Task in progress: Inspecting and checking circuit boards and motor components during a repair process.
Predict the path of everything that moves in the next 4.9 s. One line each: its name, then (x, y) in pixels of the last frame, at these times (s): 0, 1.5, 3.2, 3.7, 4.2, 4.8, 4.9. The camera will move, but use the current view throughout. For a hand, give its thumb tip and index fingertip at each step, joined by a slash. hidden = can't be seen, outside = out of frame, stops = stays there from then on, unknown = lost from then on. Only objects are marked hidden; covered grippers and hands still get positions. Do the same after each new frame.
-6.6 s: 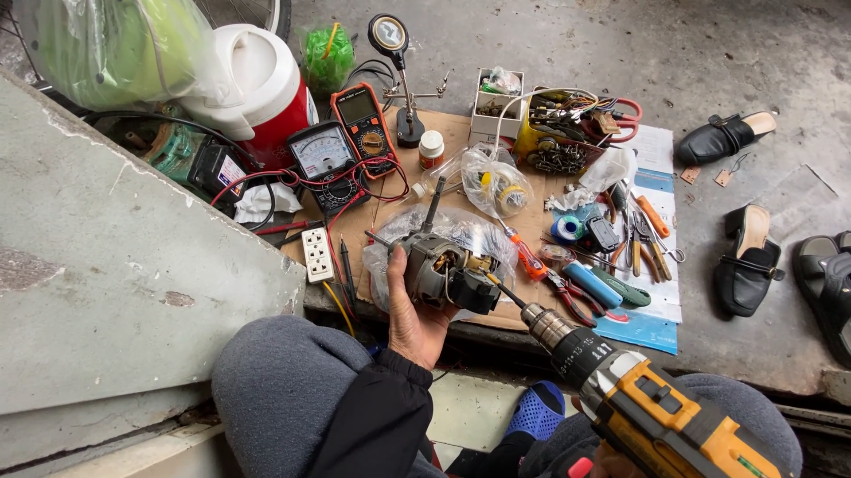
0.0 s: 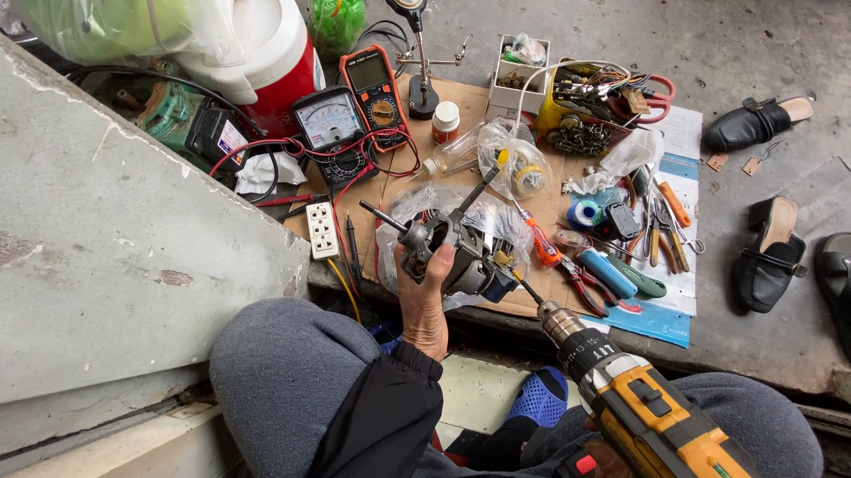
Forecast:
yellow and black cordless drill: hidden hidden hidden outside (697, 274) (697, 282) (697, 282)
grey metal fan motor: (452, 255) (456, 255) (447, 259) (457, 260) (472, 256) (446, 269) (435, 284)
left hand: (448, 254)/(422, 237) (452, 253)/(426, 239) (433, 241)/(417, 234) (422, 245)/(429, 235) (419, 231)/(458, 223) (370, 244)/(452, 218) (354, 260)/(452, 231)

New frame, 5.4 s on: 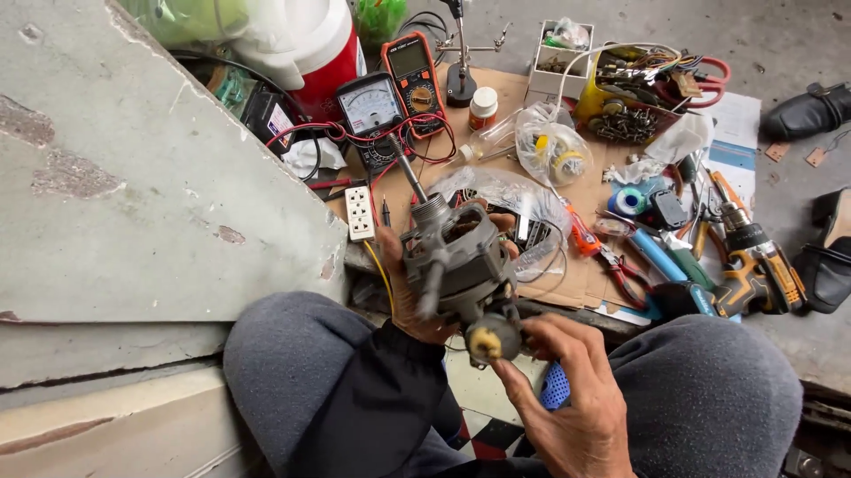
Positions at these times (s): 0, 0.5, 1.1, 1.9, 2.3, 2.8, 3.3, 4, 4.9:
grey metal fan motor: (459, 263) (489, 263) (492, 273) (491, 276) (494, 279) (496, 282) (496, 278) (495, 272) (484, 261)
left hand: (400, 222)/(475, 195) (474, 233)/(447, 229) (485, 235)/(449, 225) (490, 233)/(461, 227) (500, 243)/(484, 238) (504, 246)/(487, 239) (506, 248)/(487, 241) (492, 246)/(480, 235) (443, 227)/(453, 222)
right hand: (499, 362)/(527, 326) (518, 322)/(521, 301) (514, 324)/(518, 307) (514, 328)/(516, 312) (517, 328)/(516, 315) (517, 328)/(516, 320) (518, 330)/(517, 323) (534, 287)/(527, 313) (610, 275)/(578, 330)

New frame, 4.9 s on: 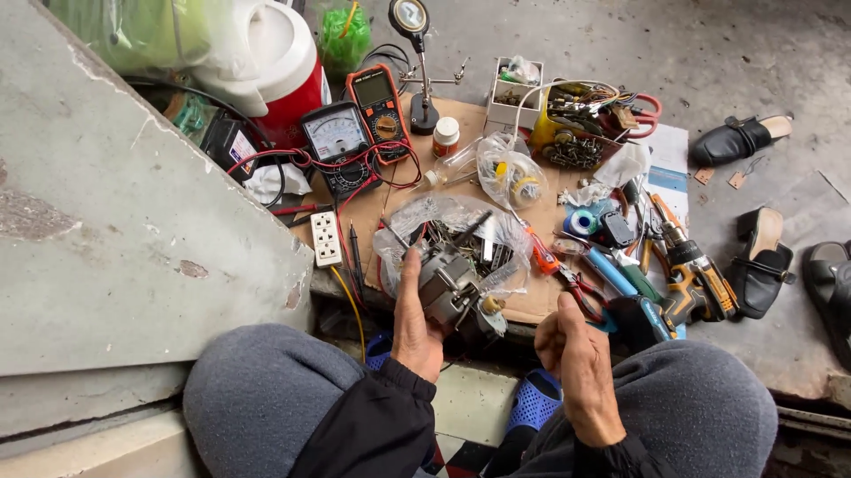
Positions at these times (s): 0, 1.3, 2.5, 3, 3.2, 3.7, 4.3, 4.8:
grey metal fan motor: (449, 285) (480, 240) outside (447, 48) (459, 43) stops
left hand: (408, 255)/(418, 248) (458, 213)/(468, 188) (407, 229)/(397, 196) (420, 232)/(399, 200) (417, 237)/(398, 201) (384, 228)/(392, 213) (455, 298)/(447, 287) (464, 312)/(453, 293)
right hand: (567, 295)/(540, 350) (552, 186)/(532, 174) outside (467, 6)/(465, 14) outside/(483, 11) (550, 61)/(527, 69) (496, 262)/(497, 242) (487, 268)/(483, 254)

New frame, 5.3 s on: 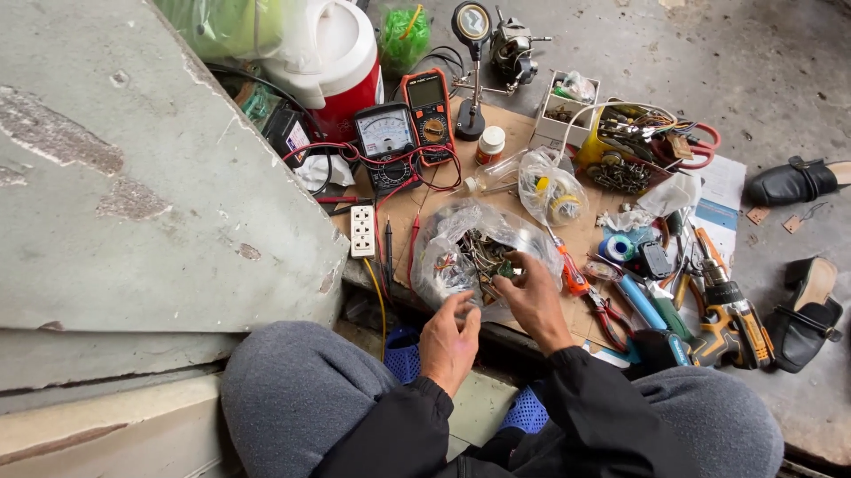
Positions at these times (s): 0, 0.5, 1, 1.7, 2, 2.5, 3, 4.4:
small green circuit board: (507, 270) (499, 284) (505, 289) (504, 293) (505, 298) (498, 295) (495, 300) (496, 303)
left hand: (478, 312)/(473, 295) (488, 291)/(484, 269) (499, 301)/(489, 275) (501, 305)/(489, 283) (502, 307)/(494, 287) (493, 302)/(490, 284) (486, 296)/(488, 288) (485, 297)/(484, 293)
right hand: (490, 280)/(503, 255) (536, 280)/(501, 270) (532, 284)/(505, 270) (532, 282)/(508, 279) (530, 288)/(506, 279) (518, 304)/(512, 293) (516, 301)/(506, 295) (526, 297)/(505, 301)

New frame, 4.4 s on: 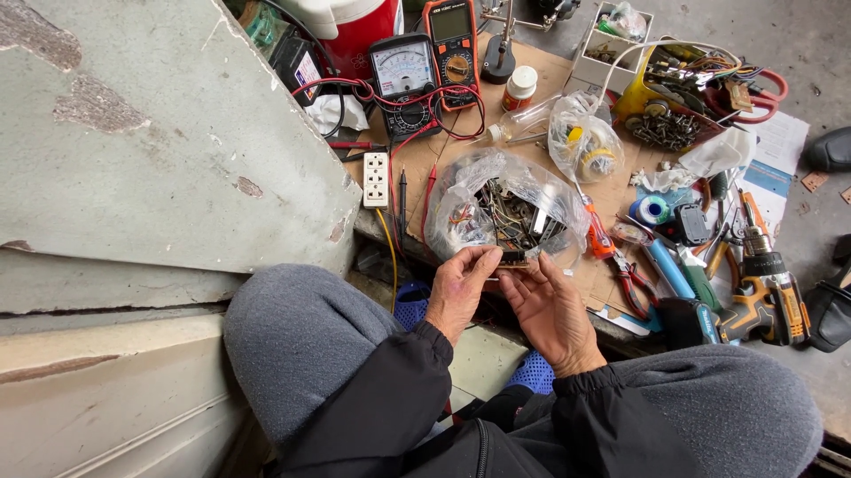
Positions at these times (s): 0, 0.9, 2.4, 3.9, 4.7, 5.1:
right hand: (545, 255)/(522, 258) (543, 248)/(518, 258) (486, 290)/(516, 249) (488, 280)/(520, 240) stops

